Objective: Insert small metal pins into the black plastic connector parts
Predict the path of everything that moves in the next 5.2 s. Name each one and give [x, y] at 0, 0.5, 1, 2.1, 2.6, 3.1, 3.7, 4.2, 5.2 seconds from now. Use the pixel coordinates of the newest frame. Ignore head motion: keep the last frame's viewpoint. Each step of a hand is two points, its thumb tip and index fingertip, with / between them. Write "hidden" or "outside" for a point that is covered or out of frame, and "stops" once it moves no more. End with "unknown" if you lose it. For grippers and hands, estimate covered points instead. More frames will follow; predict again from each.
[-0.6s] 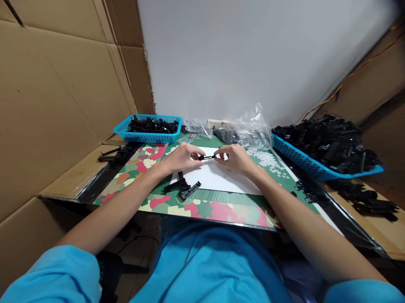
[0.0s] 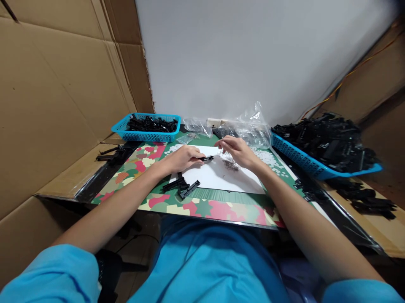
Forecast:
right hand: [220, 142]/[216, 148] [213, 142]/[215, 153] [218, 148]/[220, 155] [218, 159]/[217, 164] [220, 143]/[216, 149] [214, 145]/[216, 152] [213, 145]/[215, 152] [214, 145]/[215, 155] [213, 153]/[208, 155]

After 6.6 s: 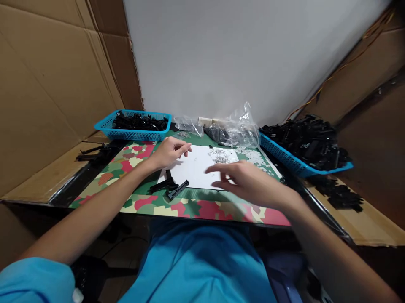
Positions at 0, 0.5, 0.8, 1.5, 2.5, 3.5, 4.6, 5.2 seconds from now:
black plastic connector part: [178, 189] [198, 172] [207, 160] [198, 159] [201, 163] [204, 162] [199, 161] [200, 161]
left hand: [192, 145]/[189, 154] [198, 154]/[201, 158] [202, 161]/[205, 159] [197, 148]/[199, 156] [203, 157]/[204, 157] [203, 150]/[206, 154] [198, 140]/[199, 150] [198, 142]/[197, 150]
right hand: [219, 181]/[211, 175] [207, 171]/[207, 171] [213, 162]/[214, 162] [214, 175]/[214, 175] [208, 158]/[210, 161] [207, 152]/[203, 152] [198, 152]/[197, 151] [199, 152]/[199, 159]

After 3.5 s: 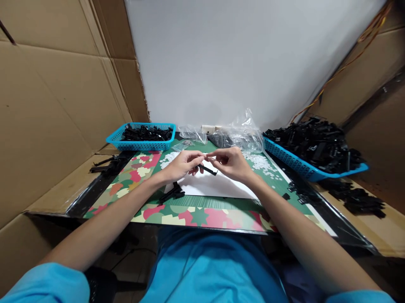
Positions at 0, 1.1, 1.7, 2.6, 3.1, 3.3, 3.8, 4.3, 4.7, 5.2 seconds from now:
black plastic connector part: [208, 169] [203, 169] [204, 169] [202, 159] [205, 158] [207, 160] [202, 166] [197, 170] stops
left hand: [206, 158]/[210, 162] [200, 149]/[202, 158] [201, 150]/[200, 158] [196, 144]/[198, 149] [205, 157]/[201, 156] [204, 166]/[202, 159] [198, 170]/[199, 167] [199, 173]/[197, 170] [199, 173]/[195, 172] [194, 169]/[196, 171]
right hand: [211, 159]/[206, 159] [201, 160]/[200, 159] [202, 160]/[202, 166] [208, 154]/[200, 148] [212, 160]/[209, 161] [213, 161]/[209, 162] [209, 159]/[204, 164] [202, 158]/[202, 163] [201, 160]/[202, 164] [202, 161]/[201, 166]

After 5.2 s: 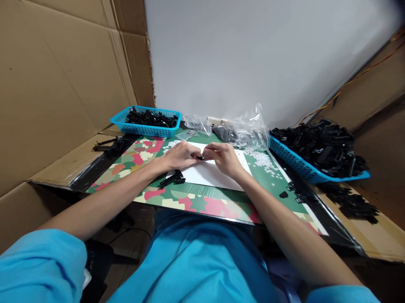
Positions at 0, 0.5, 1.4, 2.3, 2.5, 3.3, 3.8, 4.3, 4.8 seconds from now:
black plastic connector part: [199, 157] [201, 155] [194, 138] [200, 149] [201, 152] stops
left hand: [197, 158]/[199, 160] [197, 158]/[196, 161] [197, 139]/[194, 137] [199, 153]/[199, 150] [200, 156]/[200, 153] [200, 160]/[204, 158] [199, 160]/[201, 159] [200, 161]/[201, 159] [202, 156]/[206, 152]
right hand: [207, 151]/[205, 155] [204, 150]/[203, 155] [204, 158]/[205, 157] [208, 151]/[208, 152] [208, 150]/[209, 151] [208, 152]/[211, 152] [208, 151]/[211, 151] [208, 149]/[212, 152] [213, 138]/[213, 144]

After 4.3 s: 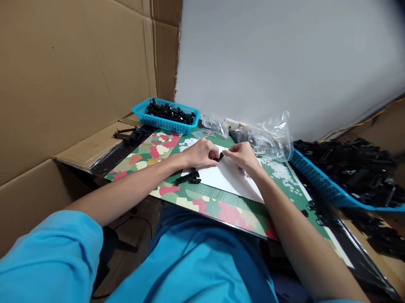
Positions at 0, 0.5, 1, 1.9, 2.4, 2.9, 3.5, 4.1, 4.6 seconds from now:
left hand: [217, 163]/[218, 161] [220, 158]/[224, 155] [221, 158]/[224, 156] [221, 159]/[222, 157] stops
right hand: [225, 152]/[229, 156] [234, 141]/[231, 147] [231, 140]/[228, 145] [238, 137]/[234, 142] [228, 153]/[228, 157] [229, 154]/[227, 158] [232, 147]/[232, 153] [234, 139]/[233, 147] [234, 138]/[232, 145]

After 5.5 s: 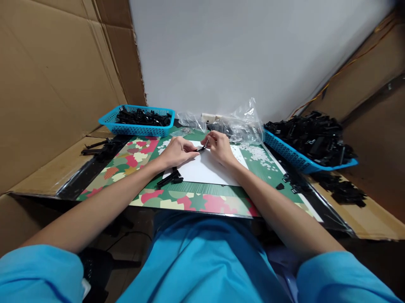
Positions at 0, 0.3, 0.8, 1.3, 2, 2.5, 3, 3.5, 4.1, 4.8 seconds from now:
black plastic connector part: [199, 150] [199, 148] [204, 142] [277, 149] [341, 174] [333, 175] hidden hidden hidden hidden
left hand: [198, 154]/[198, 153] [199, 150]/[198, 147] [203, 145]/[201, 141] [201, 139]/[200, 143] [195, 138]/[193, 143] [195, 140]/[193, 145] [189, 132]/[188, 138] [186, 147]/[188, 147] [182, 133]/[180, 137] [183, 177]/[187, 172]
right hand: [209, 138]/[205, 142] [211, 130]/[207, 135] [210, 142]/[203, 140] [267, 151]/[265, 153] [343, 175]/[339, 171] [331, 174]/[332, 175] [297, 125]/[289, 122] [227, 141]/[225, 144] [225, 147]/[225, 149] [221, 164]/[220, 162]

